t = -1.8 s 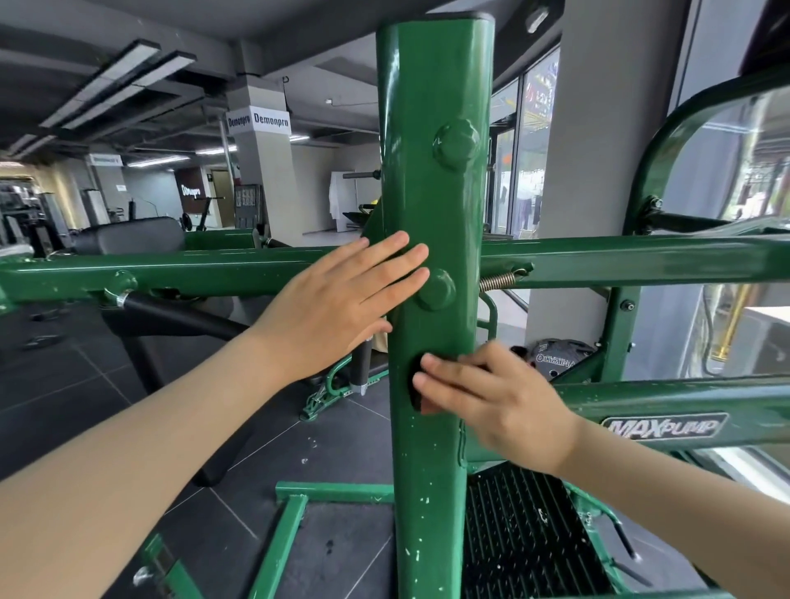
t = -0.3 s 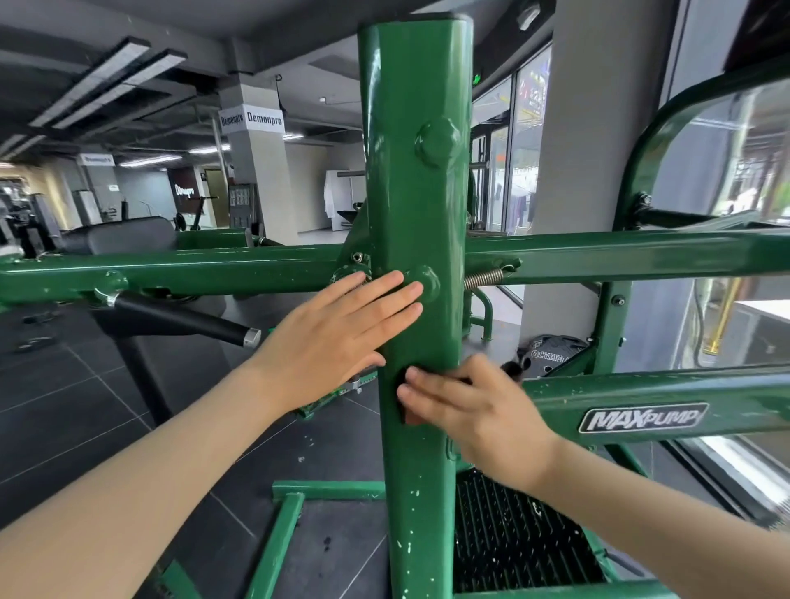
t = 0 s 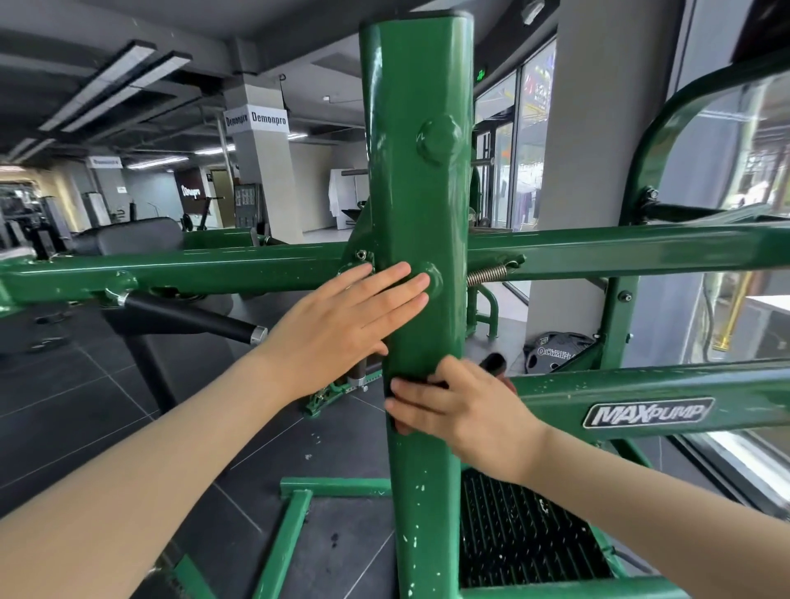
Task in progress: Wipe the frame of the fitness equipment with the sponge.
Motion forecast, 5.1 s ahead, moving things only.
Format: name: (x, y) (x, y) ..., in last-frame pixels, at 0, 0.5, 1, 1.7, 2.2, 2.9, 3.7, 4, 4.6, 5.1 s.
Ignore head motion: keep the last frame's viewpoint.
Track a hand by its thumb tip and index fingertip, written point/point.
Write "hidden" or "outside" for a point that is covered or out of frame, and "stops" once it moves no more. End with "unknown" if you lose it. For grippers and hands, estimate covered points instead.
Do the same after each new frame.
reddish-brown and black sponge: (407, 414) (480, 389) (548, 447) (547, 375) (573, 368) (614, 367) (627, 373) (638, 371) (706, 367) (766, 367)
left hand: (385, 339)/(416, 278) (427, 370)/(444, 307) (520, 454)/(493, 383) (523, 427)/(488, 378) (549, 438)/(489, 378) (566, 409)/(514, 375) (599, 384)/(559, 366) (611, 383)/(552, 358) (666, 380)/(621, 363) (716, 382)/(673, 360)
right hand: (430, 407)/(388, 399) (510, 393)/(479, 367) (549, 461)/(553, 417) (563, 398)/(538, 367) (592, 394)/(583, 353) (631, 394)/(630, 350) (658, 395)/(645, 353) (671, 395)/(654, 351) (740, 393)/(722, 348) (786, 395)/(774, 348)

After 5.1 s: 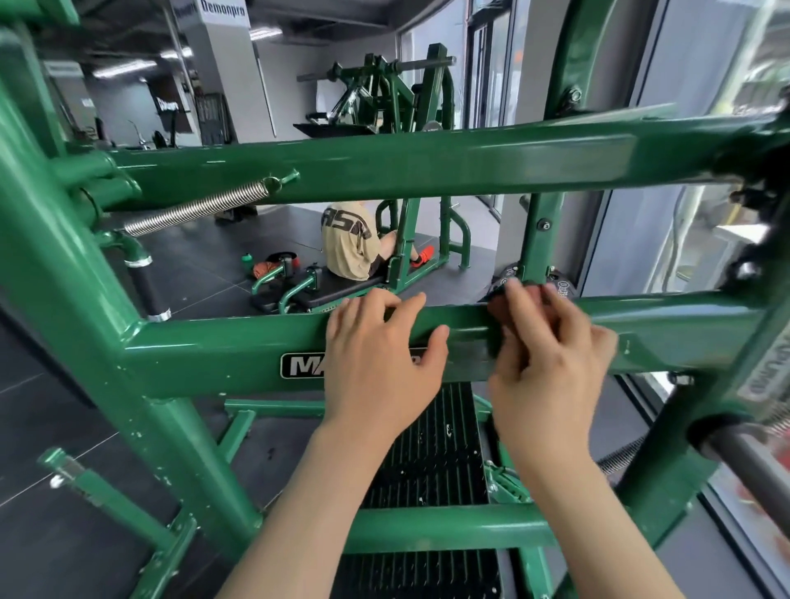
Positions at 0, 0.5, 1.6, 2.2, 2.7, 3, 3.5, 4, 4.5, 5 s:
reddish-brown and black sponge: (506, 309) (600, 298) (692, 355) (667, 353) (569, 368) (598, 362) (509, 367) (583, 353) (497, 358) (441, 378)
left hand: (433, 327)/(414, 298) (500, 321)/(473, 301) (582, 374)/(546, 303) (578, 390)/(546, 295) (568, 391)/(547, 293) (557, 389)/(540, 290) (502, 398)/(494, 295) (504, 401)/(499, 295) (434, 400)/(422, 291) (431, 393)/(422, 301)
right hand: (522, 342)/(514, 286) (612, 323)/(617, 272) (679, 366)/(730, 334) (665, 372)/(705, 335) (600, 387)/(596, 345) (594, 380)/(632, 344) (540, 382)/(531, 341) (589, 370)/(614, 330) (499, 379)/(521, 338) (470, 400)/(455, 361)

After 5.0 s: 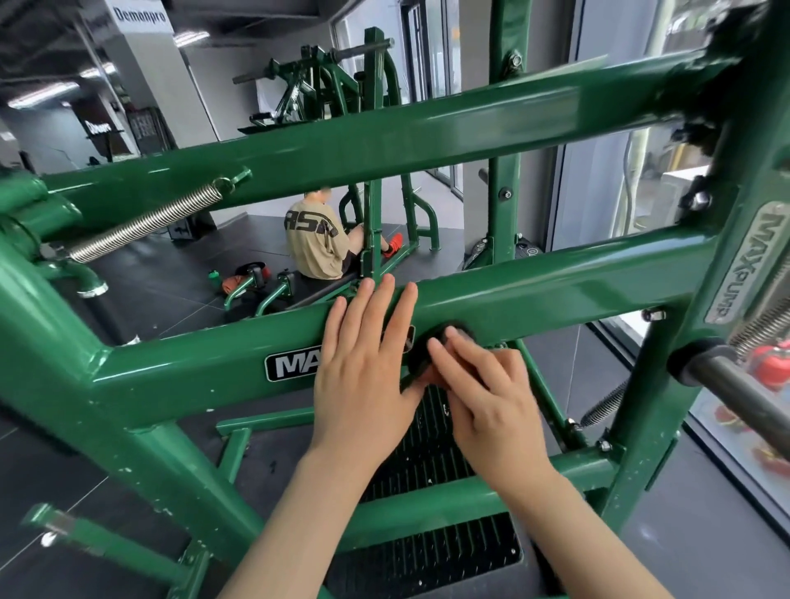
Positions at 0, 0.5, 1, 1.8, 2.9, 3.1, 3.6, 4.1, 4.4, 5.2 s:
reddish-brown and black sponge: (432, 354) (474, 331) (397, 327) (244, 379) (238, 422) (300, 401) (602, 406) outside outside (781, 131)
left hand: (425, 371)/(401, 280) (362, 392)/(321, 293) (271, 402)/(228, 312) (197, 445)/(155, 340) (225, 433)/(157, 344) (267, 449)/(191, 339) (521, 416)/(488, 299) (745, 274)/(734, 172) (763, 179)/(752, 116) (722, 230)/(684, 177)
right hand: (464, 371)/(444, 335) (471, 346)/(489, 303) (395, 347)/(417, 298) (266, 396)/(248, 354) (259, 445)/(233, 402) (321, 427)/(300, 379) (611, 437)/(615, 376) outside outside outside/(789, 103)

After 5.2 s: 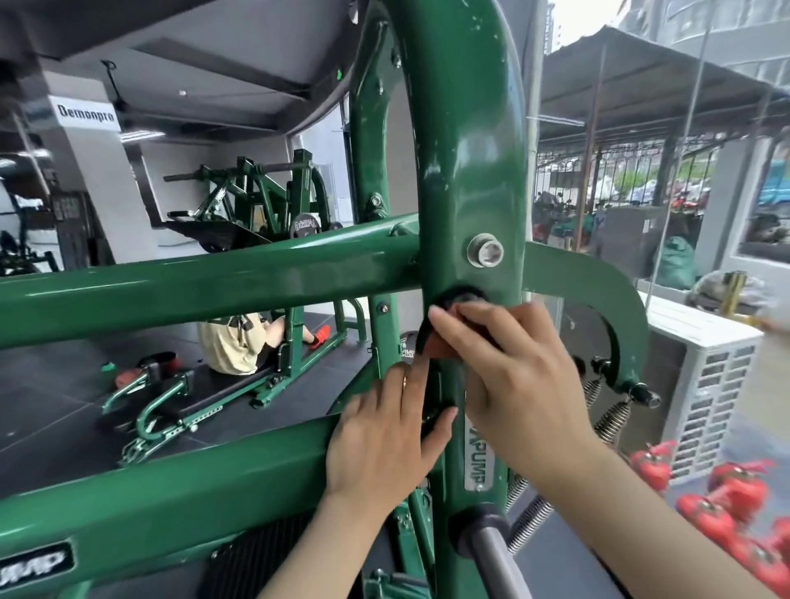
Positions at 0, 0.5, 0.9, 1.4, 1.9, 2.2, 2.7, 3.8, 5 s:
reddish-brown and black sponge: (449, 329) (494, 192) (467, 184) (461, 202) (459, 134) (469, 87) (462, 107) (468, 28) (485, 2)
left hand: (444, 404)/(407, 352) (443, 405)/(412, 351) (444, 409)/(420, 344) (445, 401)/(419, 342) (458, 329)/(441, 270) (460, 307)/(449, 249) (467, 241)/(479, 158) (463, 224)/(479, 139) (458, 224)/(471, 133)
right hand: (487, 355)/(445, 308) (508, 217)/(477, 170) (485, 180)/(452, 152) (479, 190)/(445, 165) (475, 132)/(451, 91) (481, 83)/(461, 37) (477, 109)/(452, 66) (480, 10)/outside (510, 2)/outside

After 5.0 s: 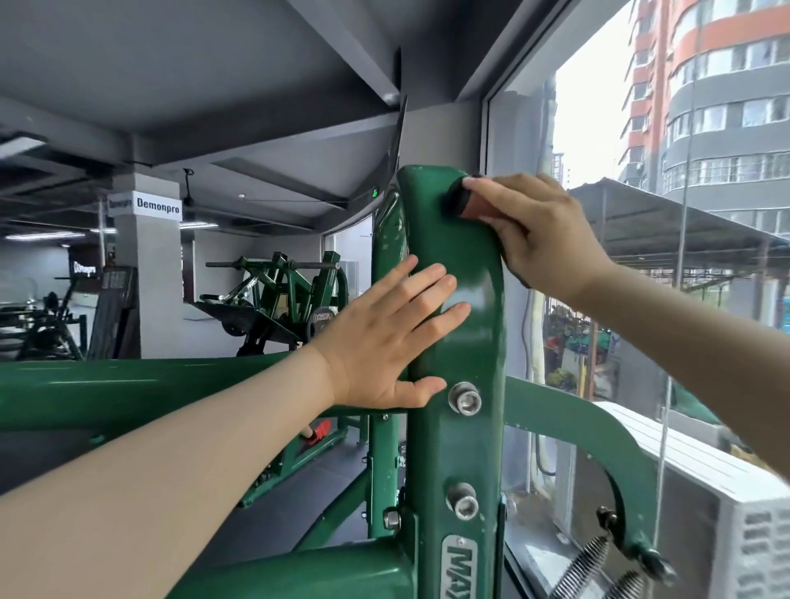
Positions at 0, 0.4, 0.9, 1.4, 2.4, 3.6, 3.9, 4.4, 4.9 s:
reddish-brown and black sponge: (473, 203) (508, 402) (499, 434) (488, 452) (513, 516) (513, 515) (490, 540) (483, 550) (510, 533)
left hand: (444, 367)/(458, 293) (446, 392)/(445, 309) (439, 439)/(438, 363) (425, 518)/(428, 432) outside/(410, 478) stops
right hand: (491, 205)/(468, 177) (537, 405)/(503, 378) (537, 417)/(488, 403) (519, 449)/(480, 428) (523, 527)/(485, 496) (514, 520)/(521, 468) (497, 545)/(509, 495) (489, 547)/(495, 483) (521, 540)/(471, 514)

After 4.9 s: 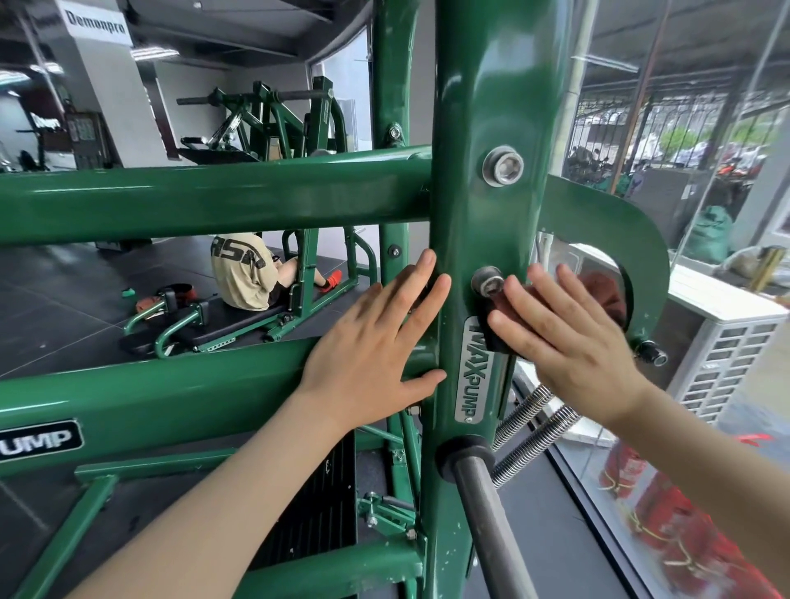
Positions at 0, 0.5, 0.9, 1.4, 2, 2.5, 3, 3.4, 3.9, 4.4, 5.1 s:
reddish-brown and black sponge: (531, 315) (546, 324) (559, 327) (526, 342) (481, 365) (490, 330) (480, 367) (519, 322) (486, 354) (489, 339) (510, 367)
left hand: (442, 370)/(436, 272) (442, 370)/(436, 271) (443, 371)/(437, 273) (443, 371)/(437, 273) (441, 381)/(434, 276) (430, 404)/(434, 276) stops
right hand: (538, 325)/(496, 297) (509, 347)/(484, 317) (514, 358)/(474, 344) (517, 365)/(465, 350) (478, 381)/(438, 368) (501, 348)/(472, 321) (489, 384)/(467, 347) (522, 320)/(533, 307) (492, 353)/(478, 345) (468, 359)/(477, 325) (488, 392)/(451, 376)

